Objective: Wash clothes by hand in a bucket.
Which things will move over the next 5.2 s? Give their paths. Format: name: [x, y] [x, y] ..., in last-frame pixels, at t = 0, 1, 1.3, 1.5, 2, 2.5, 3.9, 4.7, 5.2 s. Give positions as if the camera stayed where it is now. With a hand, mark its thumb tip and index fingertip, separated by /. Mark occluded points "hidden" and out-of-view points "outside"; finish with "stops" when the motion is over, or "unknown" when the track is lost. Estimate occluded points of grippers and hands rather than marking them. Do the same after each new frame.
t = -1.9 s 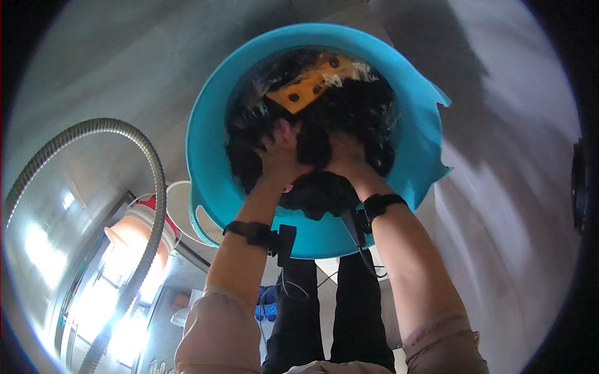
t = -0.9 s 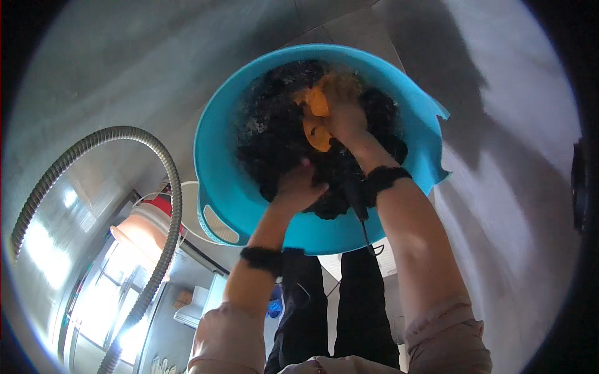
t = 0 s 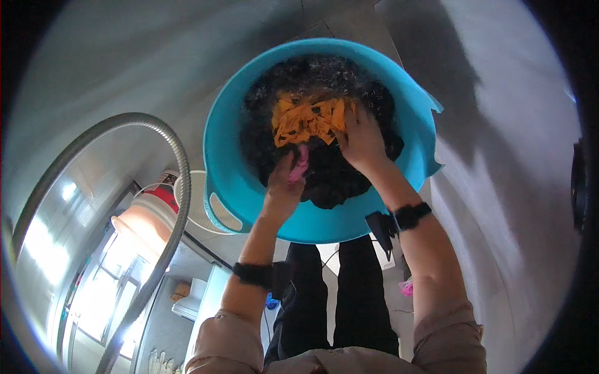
black garment with pink trim: [323, 174] [314, 196] stops
left hand: [301, 178]/[294, 157] [265, 277]/[260, 260] [238, 301]/[236, 292] [225, 304]/[224, 297] [183, 304]/[185, 298] [172, 295]/[174, 292] [159, 313]/[160, 310] [146, 308]/[147, 305] [141, 297]/[142, 295]
right hand: [344, 132]/[350, 107] [357, 211]/[362, 204] [332, 247]/[336, 243] [270, 257]/[276, 254] [140, 248]/[141, 241] [114, 244]/[116, 240] [133, 332]/[135, 333] [148, 347]/[149, 352] [150, 341]/[151, 345]

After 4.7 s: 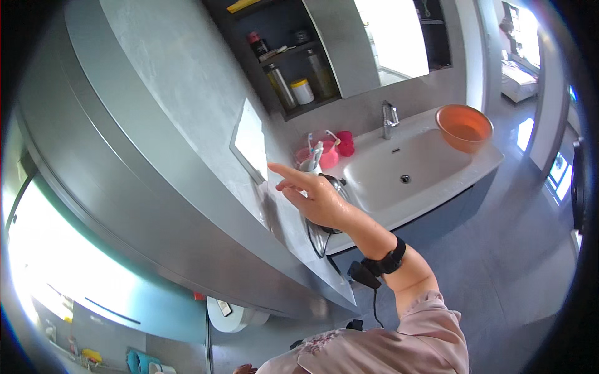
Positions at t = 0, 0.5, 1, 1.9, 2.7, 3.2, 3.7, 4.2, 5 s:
left hand: [252, 358]/[255, 359] outside outside outside outside outside [138, 369]/[141, 370] [145, 367]/[147, 370] [146, 372]/[149, 371]
right hand: [289, 194]/[273, 167] [312, 212]/[301, 196] [389, 321]/[393, 323] [197, 349]/[200, 347] [163, 338]/[165, 338] [146, 319]/[148, 319] [131, 333]/[133, 334] [138, 358]/[137, 361] [141, 367]/[143, 368]

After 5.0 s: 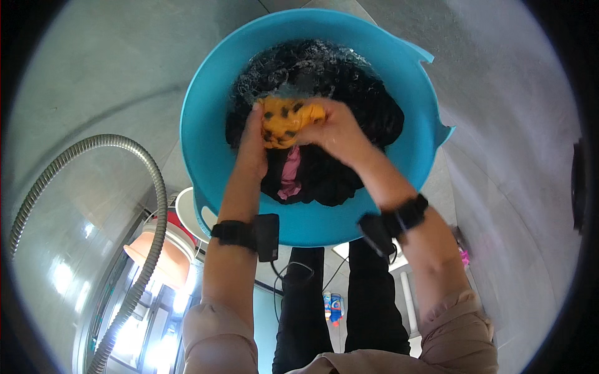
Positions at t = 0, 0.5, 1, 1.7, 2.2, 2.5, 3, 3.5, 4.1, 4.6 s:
orange garment with black spots: [285, 122] [287, 103] [293, 91] [286, 102] [294, 111] [323, 140] [293, 92] [296, 165] [273, 104] [284, 157]
left hand: [272, 103]/[286, 106] [253, 100]/[263, 105] [275, 118]/[255, 105] [254, 107]/[255, 101] [257, 139]/[253, 125] [182, 236]/[170, 219] [266, 122]/[267, 107] [257, 255]/[237, 224] [269, 144]/[251, 124] [217, 181]/[231, 151]
right hand: [296, 133]/[294, 115] [294, 103]/[307, 80] [317, 90]/[329, 74] [304, 99]/[307, 83] [326, 105]/[323, 96] [403, 136]/[406, 109] [310, 103]/[310, 88] [278, 225]/[264, 180] [275, 143]/[286, 102] [292, 137]/[287, 119]

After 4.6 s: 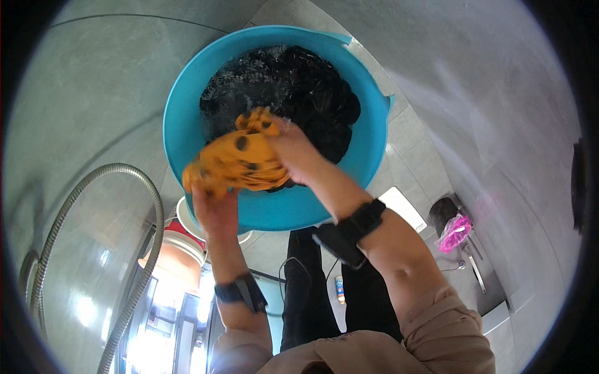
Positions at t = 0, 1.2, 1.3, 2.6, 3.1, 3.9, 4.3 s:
orange garment with black spots: [241, 159] [297, 201] [299, 207] [279, 194] [270, 239] [272, 206] [242, 271]
left hand: [196, 188]/[205, 162] [295, 274]/[274, 240] [297, 289]/[281, 252] [285, 202]/[274, 185] [286, 269]/[258, 257] [285, 207]/[276, 206] [225, 259]/[219, 261]
right hand: [250, 140]/[246, 125] [280, 135]/[266, 145] [281, 144]/[269, 151] [299, 212]/[292, 186] [283, 219]/[276, 192] [278, 252]/[267, 252] [266, 227]/[233, 203]

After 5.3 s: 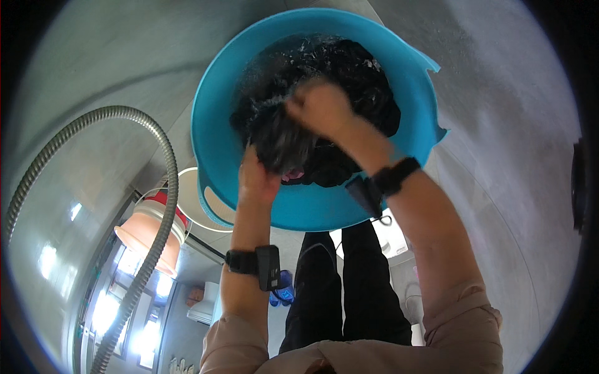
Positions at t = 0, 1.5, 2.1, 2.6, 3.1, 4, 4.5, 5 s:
small dark patterned garment: [278, 136] [266, 105] [271, 103] [260, 119] [301, 185] [262, 215] [292, 219] [250, 271]
left hand: [253, 136]/[266, 126] [277, 129]/[258, 115] [242, 115]/[242, 108] [233, 121]/[249, 114] [281, 196]/[276, 177] [240, 221]/[254, 199] [293, 239]/[291, 222] [224, 263]/[223, 256]
right hand: [287, 107]/[302, 105] [284, 116]/[276, 91] [281, 84]/[288, 75] [268, 157]/[268, 144] [304, 138]/[292, 130] [276, 212]/[276, 202] [267, 275]/[266, 267] [282, 188]/[257, 151]

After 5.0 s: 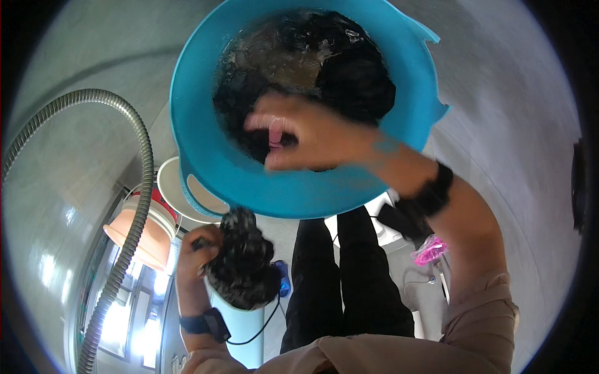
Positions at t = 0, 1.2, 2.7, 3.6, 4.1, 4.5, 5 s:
gray-brown garment: [276, 64] [252, 81] [284, 74] [234, 96] [246, 84] [270, 68] [259, 71]
left hand: [215, 254]/[213, 247] [246, 91]/[231, 81] [270, 94]/[250, 80] [233, 125]/[188, 105] [211, 107]/[232, 93] [223, 82]/[239, 82] [232, 82]/[240, 73]
right hand: [275, 170]/[247, 131] [275, 77]/[260, 48] [303, 61]/[291, 38] [281, 126]/[271, 78] [229, 136]/[227, 129] [281, 48]/[289, 43] [269, 52]/[270, 41]

